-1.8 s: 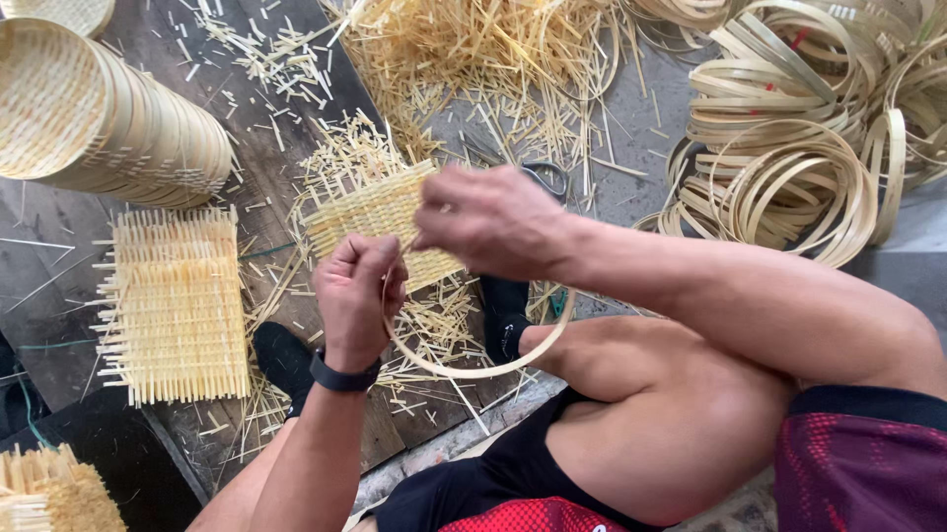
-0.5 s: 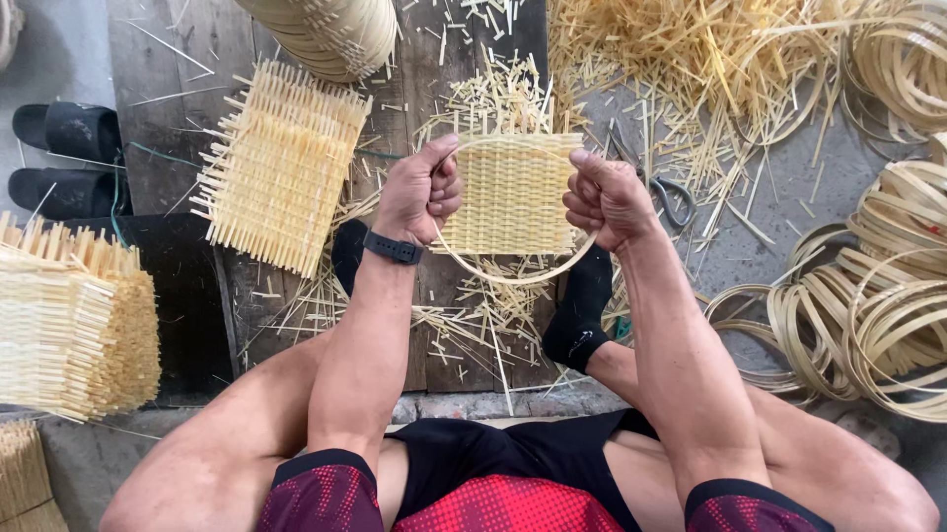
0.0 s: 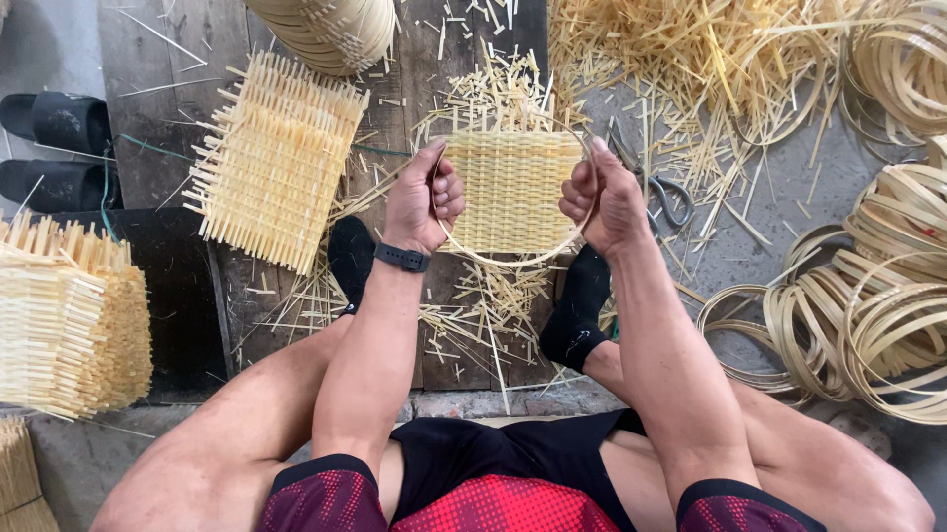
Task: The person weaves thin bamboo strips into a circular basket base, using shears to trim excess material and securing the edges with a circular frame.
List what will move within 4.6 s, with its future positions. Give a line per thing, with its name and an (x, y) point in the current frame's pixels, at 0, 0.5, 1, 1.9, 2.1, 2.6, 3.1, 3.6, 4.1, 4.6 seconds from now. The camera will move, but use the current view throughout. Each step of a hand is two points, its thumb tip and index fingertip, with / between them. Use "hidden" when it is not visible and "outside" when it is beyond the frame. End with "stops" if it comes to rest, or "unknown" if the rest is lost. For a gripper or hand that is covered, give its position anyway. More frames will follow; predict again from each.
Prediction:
bamboo hoop: (513, 189) (496, 188) (489, 180) (490, 187) (490, 188) (500, 172) (492, 164) (483, 163) (487, 182) (508, 194)
woven bamboo mat: (511, 192) (511, 192) (511, 192) (511, 192) (511, 192) (502, 165) (492, 163) (484, 161) (488, 179) (508, 193)
left hand: (435, 142)/(441, 168) (444, 184)/(440, 169) (436, 182)/(429, 178) (438, 188)/(430, 183) (438, 190)/(428, 184) (490, 128)/(493, 121) (487, 120)/(485, 120) (482, 120)/(479, 126) (438, 147)/(430, 173) (517, 167)/(508, 134)
right hand: (601, 140)/(593, 178) (545, 187)/(553, 182) (542, 178)/(546, 177) (544, 181)/(549, 176) (542, 180)/(551, 176) (457, 229)/(465, 172) (501, 118)/(497, 112) (504, 101)/(510, 116) (464, 117)/(506, 152) (682, 161)/(696, 156)

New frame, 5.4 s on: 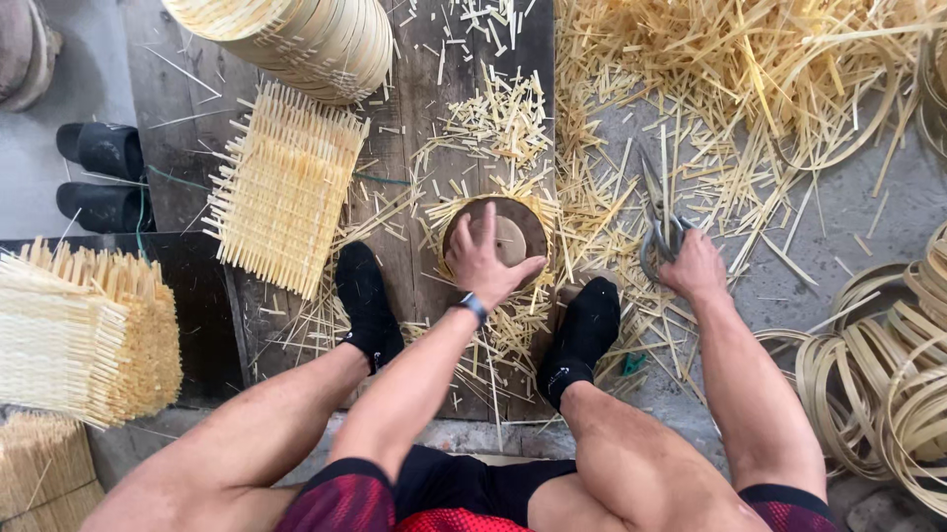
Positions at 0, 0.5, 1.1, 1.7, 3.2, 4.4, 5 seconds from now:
bamboo hoop: (497, 242) (497, 242) (518, 233) (526, 232) (533, 229) (536, 230) (530, 237)
round wooden mold: (499, 241) (515, 234) (519, 235) (526, 235) (531, 231) (534, 234) (528, 240)
metal shears: (661, 219) (626, 249) (602, 227) (605, 222) (606, 217) (603, 218) (608, 226)
left hand: (536, 261)/(492, 210) (533, 267)/(557, 222) (539, 264)/(528, 200) (537, 271)/(553, 218) (543, 268)/(556, 207) (561, 264)/(554, 204) (536, 283)/(570, 234)
right hand: (669, 260)/(689, 239) (625, 271)/(649, 253) (632, 244)/(646, 233) (618, 244)/(649, 227) (633, 232)/(655, 222) (618, 241)/(648, 216) (639, 237)/(651, 224)

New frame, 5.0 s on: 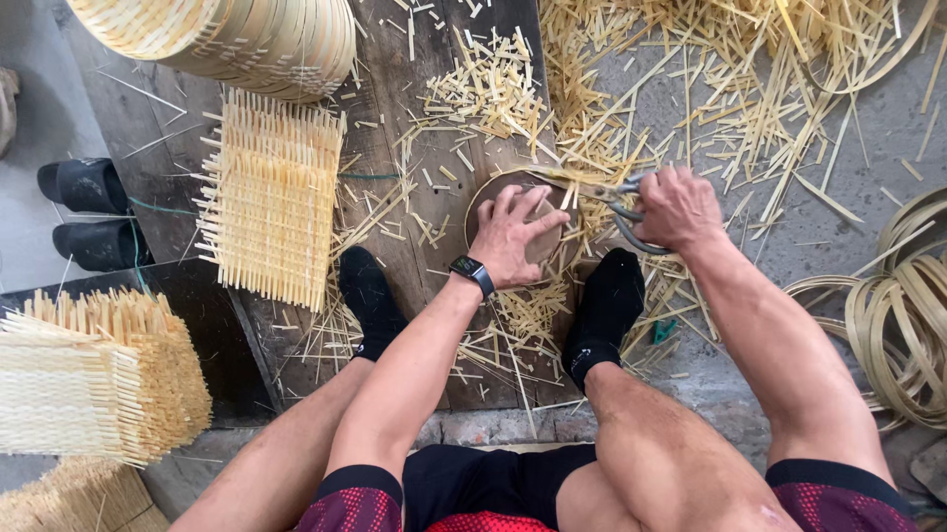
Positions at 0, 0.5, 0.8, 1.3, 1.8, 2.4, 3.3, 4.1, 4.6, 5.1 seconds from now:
bamboo hoop: (521, 226) (523, 225) (525, 224) (524, 225) (515, 235) (539, 235) (547, 247) (548, 227) (542, 224) (602, 209)
round wooden mold: (522, 226) (525, 225) (527, 224) (524, 225) (515, 235) (541, 241) (545, 248) (546, 224) (545, 221) (614, 218)
metal shears: (611, 195) (613, 193) (604, 187) (650, 171) (612, 194) (733, 164) stops
left hand: (537, 270)/(567, 214) (539, 262)/(563, 206) (530, 271)/(566, 217) (522, 273)/(567, 226) (528, 282)/(549, 268) (553, 183)/(535, 163) (529, 181)/(515, 167) (517, 259)/(520, 249) (509, 255)/(499, 253) (569, 237)/(565, 194)
right hand: (646, 204)/(658, 188) (648, 214)/(662, 196) (621, 215)/(659, 184) (658, 194)/(695, 187) (647, 198)/(655, 187) (653, 226)/(660, 220) (601, 239)/(609, 242) (604, 244)/(606, 241) (602, 240)/(620, 231) (602, 242)/(632, 207)

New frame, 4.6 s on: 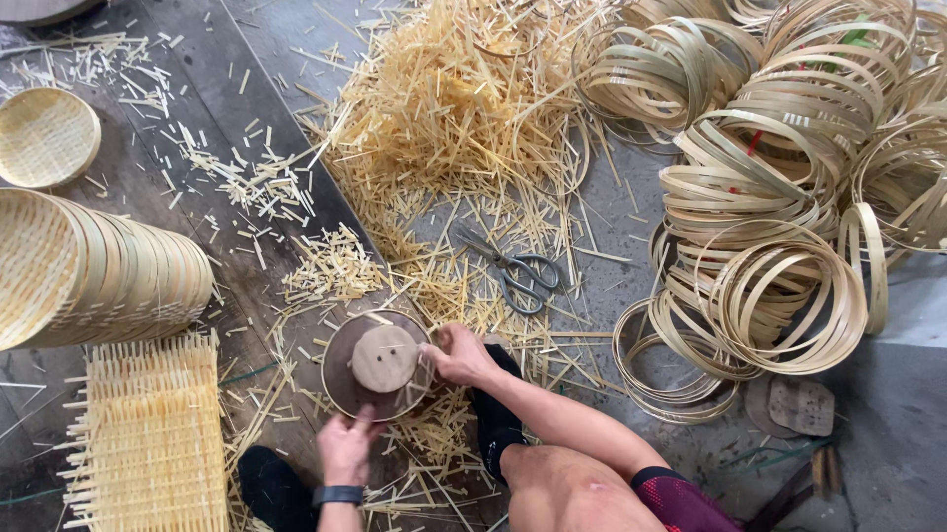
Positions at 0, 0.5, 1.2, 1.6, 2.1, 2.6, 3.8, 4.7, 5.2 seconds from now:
bamboo hoop: (379, 366) (402, 331) (337, 364) (323, 354) outside outside outside hidden hidden
woven bamboo mat: hidden hidden (334, 365) (323, 354) outside outside outside hidden hidden
round wooden mold: (380, 364) (415, 334) (509, 309) (508, 310) (509, 309) (510, 311) (520, 321) (530, 319) (450, 287)
stack of round bamboo baskets: (89, 270) (89, 270) (89, 270) (89, 270) (89, 270) (89, 270) outside outside outside
left hand: (365, 407)/(359, 410) (381, 361)/(369, 334) (387, 330)/(343, 325) (349, 403)/(352, 382) (28, 355)/(42, 324) (2, 367)/(22, 342) (148, 303)/(75, 368) (59, 315)/outside (372, 325)/(372, 318)
right hand: (424, 354)/(439, 342) (415, 354)/(431, 321) (494, 321)/(514, 275) (491, 322)/(511, 275) (495, 322)/(513, 274) (495, 325)/(513, 274) (512, 340)/(522, 285) (523, 335)/(535, 285) (467, 267)/(453, 258)

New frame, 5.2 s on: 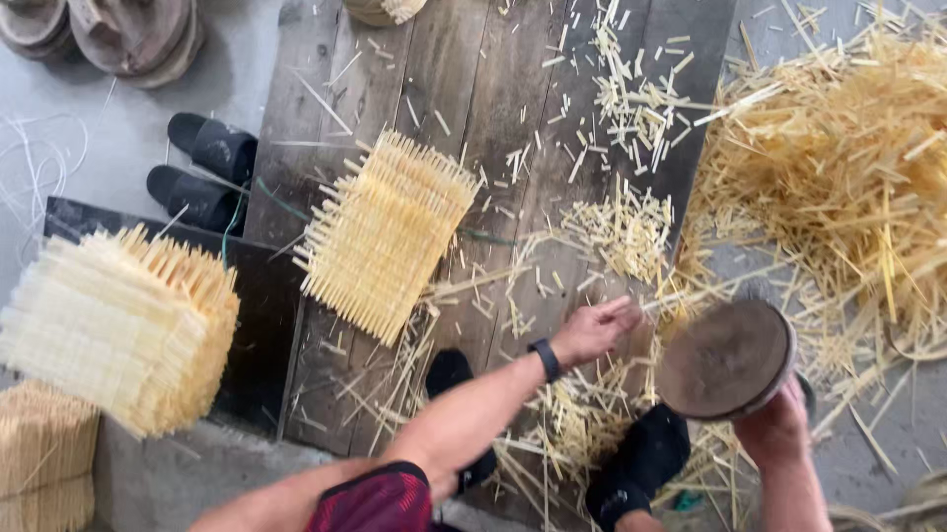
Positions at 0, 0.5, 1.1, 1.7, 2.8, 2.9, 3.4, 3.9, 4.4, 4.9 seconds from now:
round wooden mold: (725, 359) (580, 318) (585, 314) hidden hidden hidden hidden hidden hidden hidden
woven bamboo mat: (382, 241) (382, 241) (413, 223) (591, 347) (624, 362) (640, 370) (707, 514) outside stops
left hand: (631, 318)/(626, 305) (476, 284)/(453, 250) (426, 297)/(429, 261) (538, 321)/(536, 304) (577, 381)/(615, 335) (578, 385)/(617, 339) (640, 422)/(659, 376) outside outside (787, 482)/outside
right hand: (774, 371)/(759, 341) (617, 357)/(610, 355) (664, 366)/(649, 358) (635, 361)/(642, 349) outside outside outside outside outside outside

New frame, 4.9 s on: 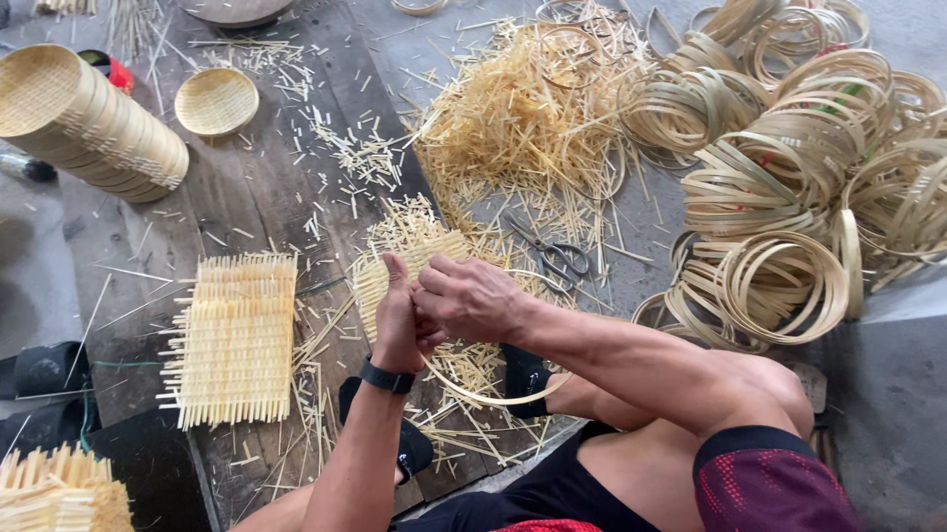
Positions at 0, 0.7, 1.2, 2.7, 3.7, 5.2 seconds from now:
bamboo hoop: (496, 337) (445, 291) (444, 311) (394, 338) (389, 335) (383, 341)
left hand: (383, 256)/(414, 307) (361, 252)/(366, 284) (381, 263)/(375, 290) (350, 356)/(343, 353) (344, 352)/(336, 353) (338, 358)/(323, 360)
right hand: (430, 311)/(436, 301) (493, 220)/(472, 240) (470, 244)/(476, 275) (431, 311)/(434, 306) (425, 312)/(429, 304) (423, 323)/(431, 316)

